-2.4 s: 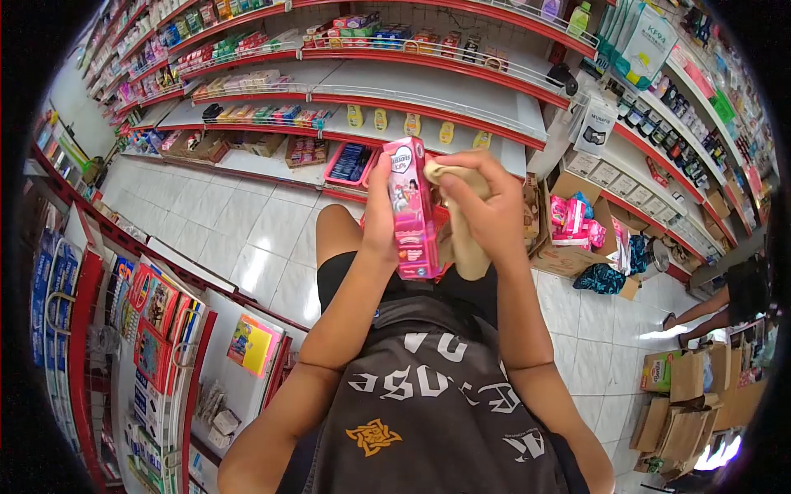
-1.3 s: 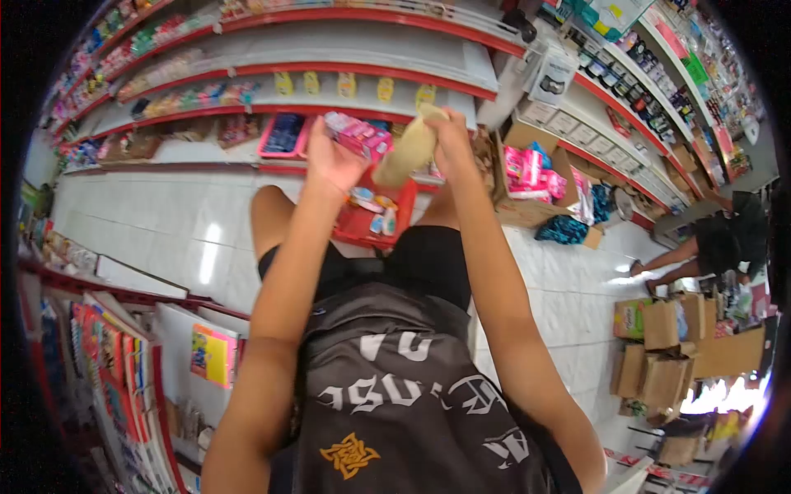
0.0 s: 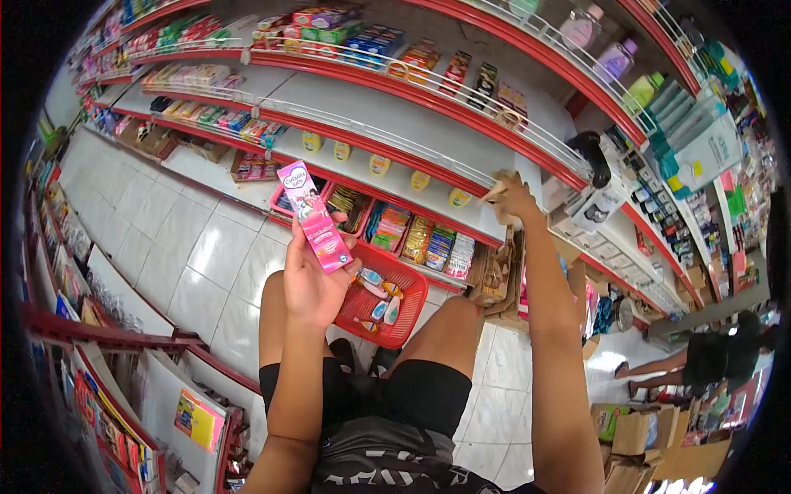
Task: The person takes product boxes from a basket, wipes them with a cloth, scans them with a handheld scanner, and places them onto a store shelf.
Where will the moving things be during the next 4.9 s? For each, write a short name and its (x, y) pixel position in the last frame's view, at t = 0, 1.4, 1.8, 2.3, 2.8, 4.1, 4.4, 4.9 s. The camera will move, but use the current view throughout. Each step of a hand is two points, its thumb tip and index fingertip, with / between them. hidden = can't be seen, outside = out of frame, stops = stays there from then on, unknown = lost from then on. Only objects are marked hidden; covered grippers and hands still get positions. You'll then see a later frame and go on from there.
pink toothpaste box: (315, 217) (320, 248) (312, 256) (311, 256) (303, 254) (313, 253) stops
black handheld barcode scanner: (591, 156) (398, 372) (376, 386) (386, 384) (382, 382) (379, 389) stops
left hand: (295, 227)/(326, 209) (294, 249)/(336, 226) (280, 255)/(324, 242) (280, 255)/(322, 243) (274, 254)/(314, 239) (282, 252)/(322, 244) stops
right hand: (506, 185)/(506, 175) (374, 397)/(375, 377) (359, 417)/(367, 402) (369, 413)/(377, 398) (369, 412)/(375, 395) (362, 418)/(371, 398) stops

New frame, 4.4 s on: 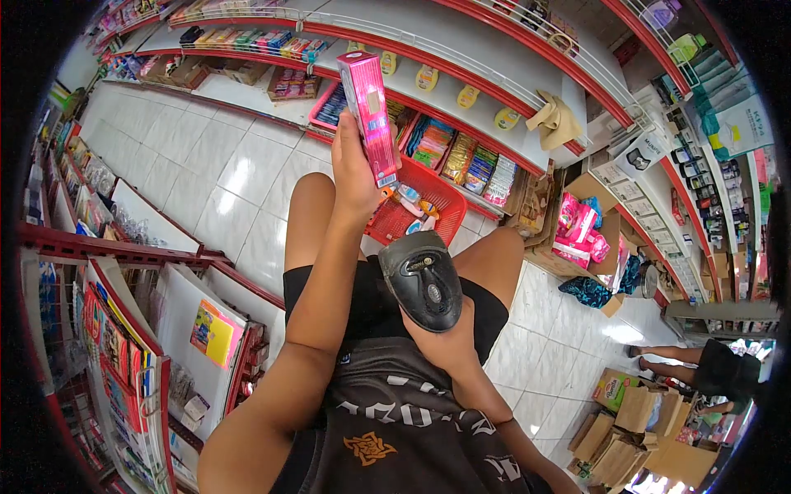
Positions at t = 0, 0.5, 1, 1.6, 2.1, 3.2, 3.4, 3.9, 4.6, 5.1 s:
pink toothpaste box: (370, 120) (372, 120) (368, 123) (386, 113) (412, 140) (546, 89) (587, 55) (584, 36) (578, 36) (573, 37)
black handheld barcode scanner: (421, 280) (420, 279) (536, 187) (635, 84) (629, 84) (636, 90) stops
left hand: (338, 115)/(379, 111) (341, 114)/(381, 114) (342, 118)/(376, 120) (378, 107)/(404, 113) (394, 120)/(417, 123) (508, 115)/(527, 124) (512, 115)/(520, 116) (575, 30)/(574, 25) (565, 24)/(564, 24) (567, 25)/(565, 25)
right hand: (400, 313)/(413, 288) (399, 314)/(412, 288) (521, 200)/(531, 186) (625, 83)/(640, 92) (624, 77)/(641, 87) (557, 126)/(565, 109) (587, 80)/(596, 70) (591, 39)/(594, 33) (587, 42)/(582, 35) (587, 44)/(582, 37)

